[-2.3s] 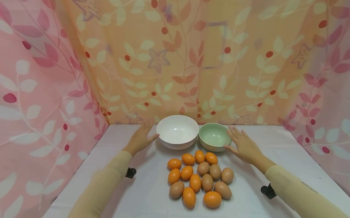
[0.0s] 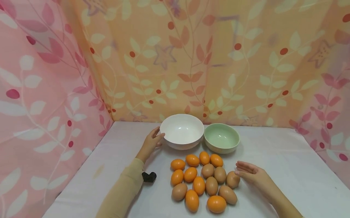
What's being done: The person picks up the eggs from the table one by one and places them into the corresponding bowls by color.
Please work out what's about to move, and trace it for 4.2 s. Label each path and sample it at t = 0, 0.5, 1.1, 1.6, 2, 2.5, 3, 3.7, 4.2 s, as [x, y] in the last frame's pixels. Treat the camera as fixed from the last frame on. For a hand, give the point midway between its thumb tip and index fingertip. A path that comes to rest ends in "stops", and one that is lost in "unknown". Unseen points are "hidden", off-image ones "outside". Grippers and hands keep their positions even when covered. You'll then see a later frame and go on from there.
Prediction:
right hand: [237, 167] [235, 173] [235, 176] [234, 177] [234, 178] [233, 178] [234, 178] [235, 176] [233, 170]

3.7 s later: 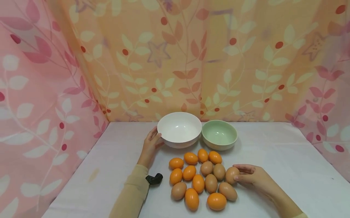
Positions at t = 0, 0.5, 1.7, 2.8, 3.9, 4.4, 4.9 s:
brown egg: [232, 176] [230, 170] [224, 154] [221, 146] [218, 135] [218, 133] [216, 132]
right hand: [234, 173] [232, 167] [224, 151] [221, 142] [220, 132] [219, 131] [216, 129]

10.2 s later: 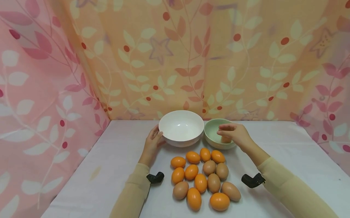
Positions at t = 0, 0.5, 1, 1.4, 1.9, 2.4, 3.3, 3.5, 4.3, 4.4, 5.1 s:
right hand: [218, 129] [222, 136] [223, 142] [225, 146] [226, 149] [225, 154] [222, 157] [221, 157] stops

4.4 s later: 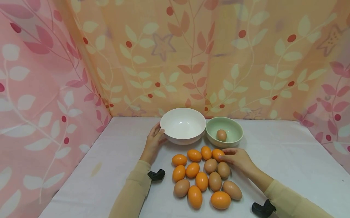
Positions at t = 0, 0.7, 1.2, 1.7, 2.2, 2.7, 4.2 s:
orange egg: [219, 155] [219, 155] [220, 152] [213, 145] [201, 138] [193, 133] [176, 127]
right hand: [220, 155] [220, 155] [220, 151] [214, 144] [202, 136] [193, 132] [176, 126]

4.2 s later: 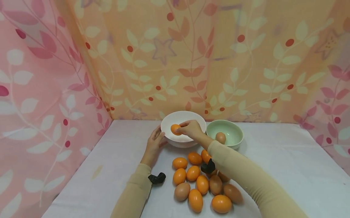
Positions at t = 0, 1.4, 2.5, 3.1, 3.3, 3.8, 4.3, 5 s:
right hand: [176, 128] [175, 131] [176, 134] [183, 122] [191, 125] [207, 135] [218, 146] [230, 156]

